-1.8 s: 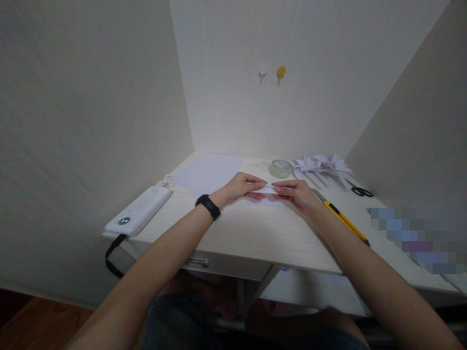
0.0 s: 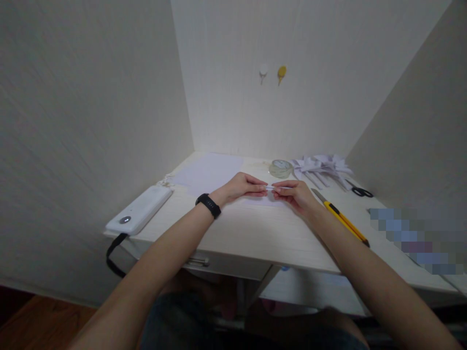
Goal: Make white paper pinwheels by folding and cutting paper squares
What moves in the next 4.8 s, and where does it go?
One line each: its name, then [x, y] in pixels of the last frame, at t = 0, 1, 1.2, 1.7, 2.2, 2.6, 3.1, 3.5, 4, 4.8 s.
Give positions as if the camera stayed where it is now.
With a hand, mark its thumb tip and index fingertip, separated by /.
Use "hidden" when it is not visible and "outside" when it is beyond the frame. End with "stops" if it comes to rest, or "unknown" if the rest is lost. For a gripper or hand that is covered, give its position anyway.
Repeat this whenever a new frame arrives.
white paper sheet rolled into a stick: [269, 189] [269, 191] [268, 191] [267, 192] [266, 189] [266, 187] [260, 158] [263, 162] [265, 162] [268, 164]
yellow utility knife: [343, 218] [343, 218] [343, 218] [343, 218] [343, 218] [343, 218] [343, 218] [338, 209] [315, 172] [276, 159]
left hand: [266, 190]/[268, 186] [267, 195]/[266, 190] [267, 196]/[266, 190] [264, 193]/[264, 194] [262, 192]/[261, 192] [264, 189]/[262, 190] [266, 165]/[262, 168] stops
right hand: [274, 192]/[274, 185] [273, 192]/[270, 189] [272, 193]/[271, 189] [268, 194]/[266, 191] [266, 189]/[263, 189] [269, 188]/[261, 189] [319, 188]/[323, 190] [323, 201]/[331, 209] [300, 173]/[302, 169] [270, 163]/[269, 163]

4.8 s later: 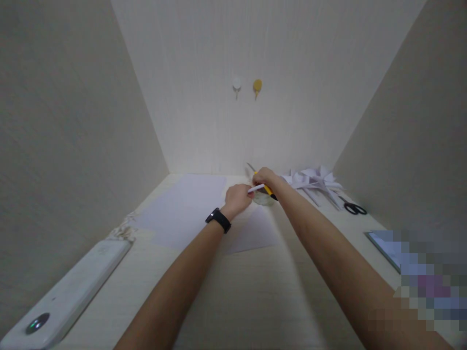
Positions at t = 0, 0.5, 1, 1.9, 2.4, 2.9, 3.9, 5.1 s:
white paper sheet rolled into a stick: [255, 189] [258, 194] [256, 190] [245, 185] [251, 183] [259, 183] [243, 174] [245, 173]
yellow utility knife: [263, 184] [261, 182] [267, 187] [280, 197] [287, 194] [281, 188] [285, 191] [287, 192]
left hand: [253, 194]/[252, 195] [254, 197]/[254, 199] [252, 195]/[252, 195] [246, 189]/[243, 190] [252, 186]/[251, 185] [251, 188]/[253, 186] [244, 180]/[244, 181] [245, 184]/[245, 185]

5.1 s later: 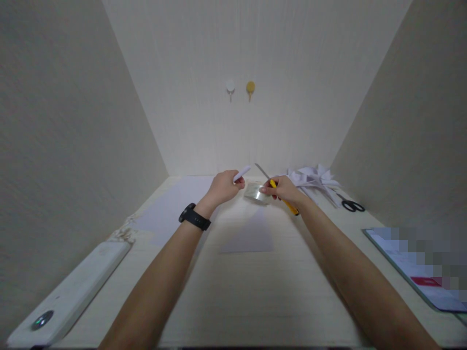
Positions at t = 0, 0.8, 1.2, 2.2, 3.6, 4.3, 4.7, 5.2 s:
white paper sheet rolled into a stick: [241, 174] [248, 173] [245, 173] [245, 175] [233, 172] [244, 183] stops
yellow utility knife: [279, 192] [278, 189] [284, 198] [286, 194] [288, 195] [286, 198] [291, 189] [284, 201]
left hand: [241, 184]/[241, 185] [241, 180]/[241, 180] [240, 178]/[239, 180] [250, 181]/[245, 181] [239, 181]/[238, 172] [247, 192]/[249, 191] [246, 191]/[248, 190] [244, 190]/[245, 189]
right hand: [260, 190]/[264, 192] [258, 184]/[269, 189] [265, 197]/[268, 192] [270, 196]/[272, 192] [274, 199]/[273, 193] [276, 205]/[273, 200] [274, 189]/[271, 187] [273, 206]/[264, 196]

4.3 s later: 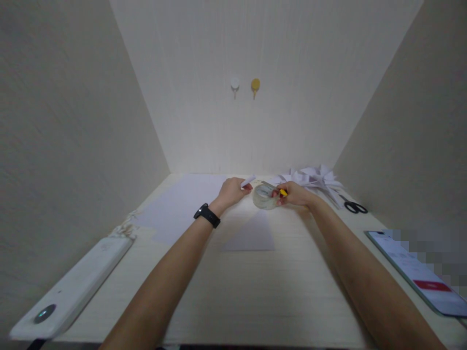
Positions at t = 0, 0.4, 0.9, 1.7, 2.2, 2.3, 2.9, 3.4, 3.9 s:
yellow utility knife: [288, 197] [294, 189] [286, 201] [298, 223] [289, 225] [288, 224] [286, 220] [286, 219] [287, 208]
right hand: [278, 205]/[275, 199] [277, 188]/[274, 186] [275, 206]/[266, 195] [265, 203]/[273, 208] [258, 209]/[263, 215] [258, 207]/[263, 213] [257, 205]/[262, 213] [256, 206]/[261, 211] [267, 191]/[270, 189]

